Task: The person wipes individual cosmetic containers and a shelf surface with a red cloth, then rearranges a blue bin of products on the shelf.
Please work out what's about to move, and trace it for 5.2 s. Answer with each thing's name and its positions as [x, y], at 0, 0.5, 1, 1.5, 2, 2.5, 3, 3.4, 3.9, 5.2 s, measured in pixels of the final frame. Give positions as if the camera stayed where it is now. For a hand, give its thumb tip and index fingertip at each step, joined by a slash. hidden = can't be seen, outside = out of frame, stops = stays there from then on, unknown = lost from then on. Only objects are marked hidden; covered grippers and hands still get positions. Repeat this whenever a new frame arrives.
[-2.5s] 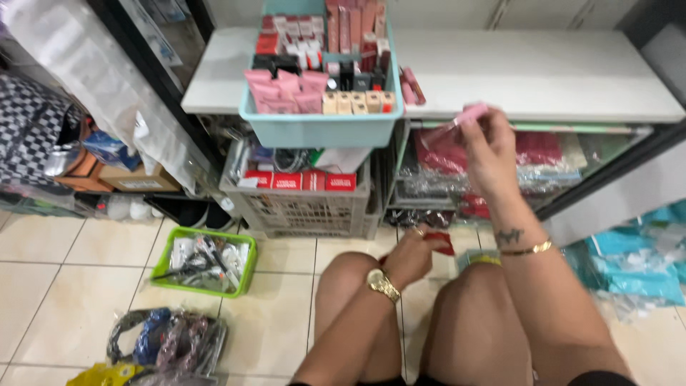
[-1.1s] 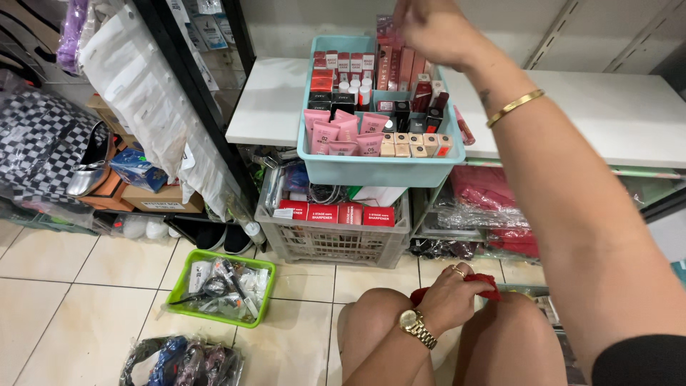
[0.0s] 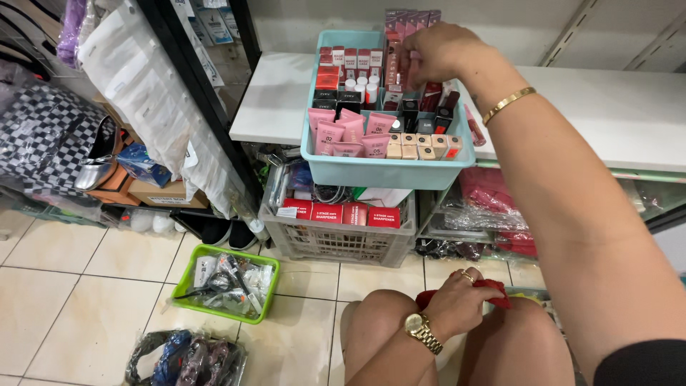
pink-capped lip gloss tube: [414, 66] [412, 65] [420, 33] hidden hidden hidden [402, 64] [387, 85] [389, 84] [388, 95]
left hand: [475, 304]/[504, 298] [473, 302]/[502, 296] [474, 302]/[502, 296] [476, 302]/[501, 296] [476, 301]/[504, 296] [474, 301]/[504, 297] [474, 298]/[502, 296] [473, 300]/[500, 294] [473, 299]/[500, 296] [479, 287]/[499, 288]
right hand: [416, 90]/[407, 73] [412, 88]/[415, 52] [416, 8]/[402, 14] [417, 98]/[415, 89] [416, 88]/[412, 78] [410, 96]/[413, 81] [401, 61]/[392, 46] [392, 85]/[387, 86] [388, 91]/[389, 65] [503, 137]/[495, 129]

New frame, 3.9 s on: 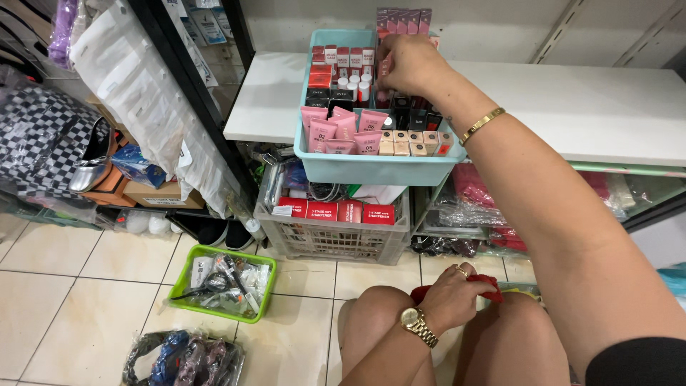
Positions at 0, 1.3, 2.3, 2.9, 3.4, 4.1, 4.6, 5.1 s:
red cloth: [482, 285] [480, 280] [485, 249] [466, 244] [487, 253] [479, 264] [479, 252] [485, 269]
pink-capped lip gloss tube: hidden [494, 130] [476, 265] [469, 254] [490, 266] [495, 251] [485, 265] [494, 249]
left hand: [469, 297]/[496, 293] [475, 285]/[495, 285] [473, 263]/[500, 252] [456, 251]/[483, 239] [475, 268]/[504, 258] [470, 267]/[491, 261] [471, 259]/[496, 247] [480, 286]/[505, 286]
right hand: [382, 90]/[382, 64] [497, 134]/[489, 126] [487, 256]/[479, 248] [478, 258]/[469, 243] [503, 257]/[500, 251] [506, 245]/[484, 235] [492, 250]/[486, 249] [506, 242]/[487, 234]

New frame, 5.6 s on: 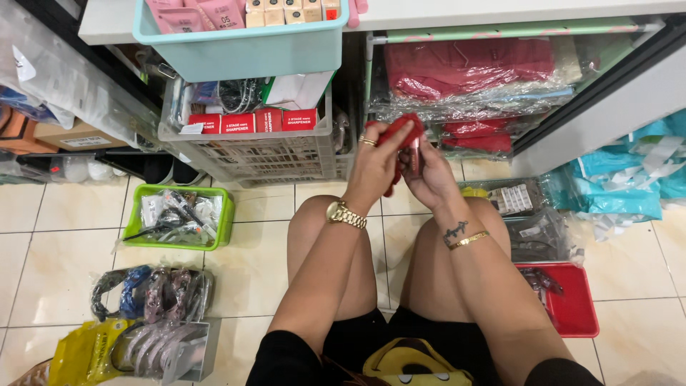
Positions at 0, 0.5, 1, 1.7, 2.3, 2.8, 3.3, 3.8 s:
red cloth: [401, 137] [411, 151] [405, 165] [407, 141] [410, 158] [405, 136] [409, 150] [415, 173]
pink-capped lip gloss tube: [415, 153] [422, 144] [432, 142] [412, 165] [432, 140] [421, 154] [421, 152] [432, 131]
left hand: [396, 147]/[412, 125] [406, 164]/[431, 158] [396, 173]/[417, 174] [399, 155]/[424, 142] [404, 177]/[429, 174] [404, 150]/[416, 121] [403, 165]/[426, 159] [403, 186]/[427, 180]
right hand: [423, 136]/[408, 141] [431, 131]/[412, 131] [442, 127]/[423, 125] [421, 131]/[408, 135] [442, 125]/[424, 123] [435, 126]/[411, 140] [430, 131]/[412, 135] [443, 113]/[434, 111]

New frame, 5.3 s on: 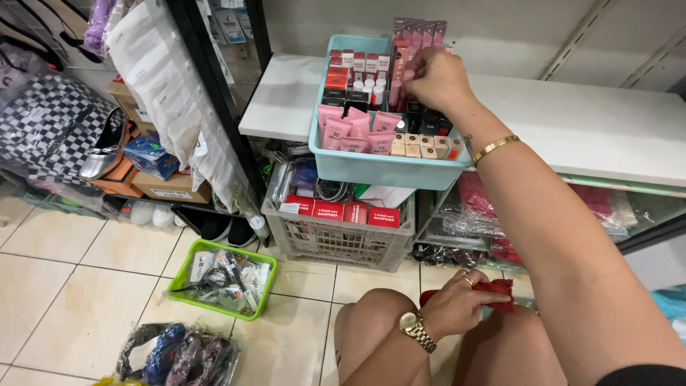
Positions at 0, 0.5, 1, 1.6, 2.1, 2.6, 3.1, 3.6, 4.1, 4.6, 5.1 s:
red cloth: [494, 293] [494, 293] [493, 294] [497, 294] [495, 294] [491, 287] [474, 257] [489, 244] [493, 257] [492, 281] [493, 255]
pink-capped lip gloss tube: hidden hidden hidden hidden [473, 128] [549, 182] [509, 253] [484, 269] [494, 277] [506, 256] [495, 273]
left hand: [475, 302]/[510, 302] [475, 303]/[510, 300] [476, 303]/[510, 301] [481, 301]/[511, 302] [485, 302]/[512, 302] [484, 294]/[509, 294] [466, 268]/[484, 249] [479, 257]/[507, 245] [480, 274]/[510, 263] [481, 287]/[510, 288] [483, 268]/[507, 259]
right hand: [412, 87]/[410, 78] [404, 94]/[406, 81] [406, 71]/[409, 65] [473, 131]/[465, 133] [480, 138]/[478, 129] [543, 186]/[562, 174] [518, 248]/[511, 239] [493, 256]/[483, 247] [502, 259]/[496, 248] [514, 250]/[501, 237] [500, 253]/[492, 254]

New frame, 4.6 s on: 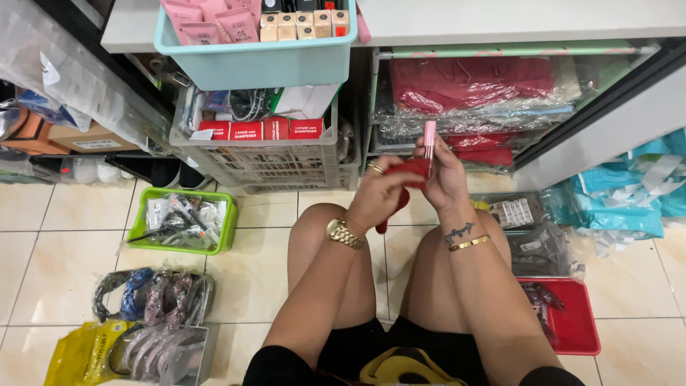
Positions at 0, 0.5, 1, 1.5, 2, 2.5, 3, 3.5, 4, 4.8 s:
red cloth: [408, 174] [409, 147] [417, 163] [405, 166] [418, 145] [419, 161] [408, 161] [415, 140] [415, 162] [411, 156]
pink-capped lip gloss tube: [429, 148] [420, 167] [428, 148] [433, 152] [428, 163] [434, 147] [434, 151] [427, 160] [433, 146] [456, 146]
left hand: [399, 181]/[423, 177] [402, 162]/[422, 149] [410, 179]/[432, 174] [401, 167]/[419, 152] [410, 159]/[434, 148] [409, 182]/[434, 178] [405, 164]/[422, 148] [406, 152]/[430, 136] [406, 181]/[431, 180] [403, 170]/[428, 158]
right hand: [435, 140]/[424, 129] [424, 146]/[417, 148] [434, 139]/[424, 139] [448, 135]/[425, 139] [440, 138]/[420, 140] [446, 134]/[423, 129] [450, 134]/[424, 132] [442, 137]/[420, 136] [444, 134]/[424, 131] [469, 133]/[455, 126]

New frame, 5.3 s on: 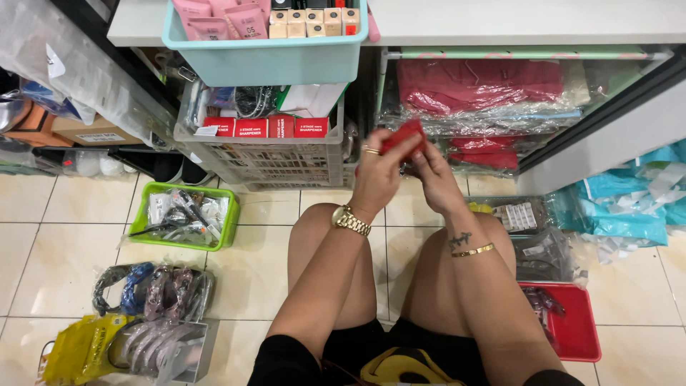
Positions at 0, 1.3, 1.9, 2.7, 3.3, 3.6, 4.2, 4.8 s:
red cloth: [403, 140] [383, 139] [401, 154] stops
pink-capped lip gloss tube: [414, 157] [412, 152] outside outside stops
pink-capped lip gloss tube: [373, 27] [373, 27] hidden hidden hidden hidden hidden [471, 117]
left hand: [396, 153]/[419, 137] [379, 154]/[395, 126] [393, 171]/[413, 142] [393, 174]/[411, 141] [393, 173]/[412, 142] [393, 171]/[412, 142] [400, 166]/[420, 145] [398, 162]/[411, 136]
right hand: [414, 151]/[410, 132] [413, 151]/[413, 136] outside outside outside outside [391, 21]/[391, 11] [476, 114]/[496, 98]

